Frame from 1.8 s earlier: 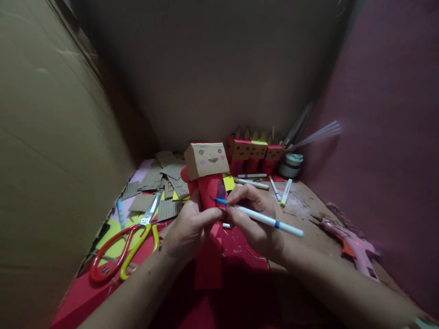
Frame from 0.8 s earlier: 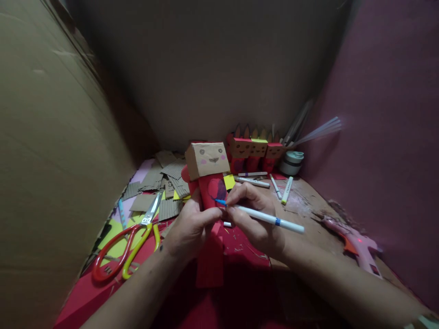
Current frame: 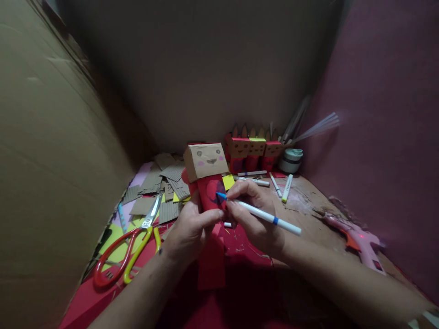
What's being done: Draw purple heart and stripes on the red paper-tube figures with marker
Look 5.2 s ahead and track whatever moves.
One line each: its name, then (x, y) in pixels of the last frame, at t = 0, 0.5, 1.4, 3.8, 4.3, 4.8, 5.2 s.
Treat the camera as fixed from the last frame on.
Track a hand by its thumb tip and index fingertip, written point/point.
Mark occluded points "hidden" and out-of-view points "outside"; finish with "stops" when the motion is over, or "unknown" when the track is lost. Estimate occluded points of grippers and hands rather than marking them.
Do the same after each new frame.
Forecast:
left hand: (231, 211)/(234, 204) (230, 212)/(234, 203) (231, 211)/(230, 201) (228, 216)/(224, 193) (227, 214)/(228, 196) (229, 212)/(226, 191) (229, 215)/(226, 192)

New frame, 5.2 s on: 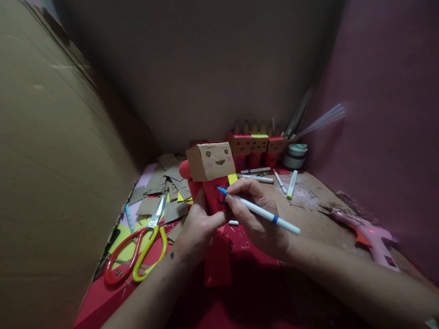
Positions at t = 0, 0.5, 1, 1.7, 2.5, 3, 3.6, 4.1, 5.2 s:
right hand: (227, 199)/(230, 198) (228, 199)/(231, 197) (226, 203)/(228, 201) (228, 202)/(229, 201) (226, 202)/(229, 202) (229, 206)/(230, 209) (228, 203)/(230, 204) stops

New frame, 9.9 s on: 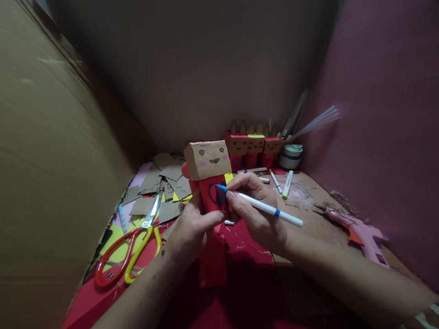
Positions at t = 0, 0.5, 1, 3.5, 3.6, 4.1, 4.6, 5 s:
right hand: (227, 195)/(230, 194) (224, 196)/(228, 196) (227, 196)/(230, 195) (226, 202)/(229, 203) stops

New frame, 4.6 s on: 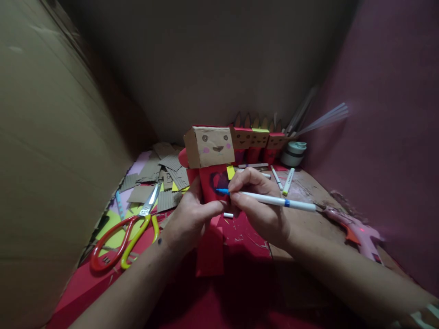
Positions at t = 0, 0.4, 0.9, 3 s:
left hand: (228, 202)/(226, 184) (224, 206)/(227, 185) (223, 207)/(227, 189) (226, 205)/(229, 193)
right hand: (231, 196)/(234, 194) (231, 195)/(233, 194) (229, 191)/(230, 189) (227, 188)/(232, 187)

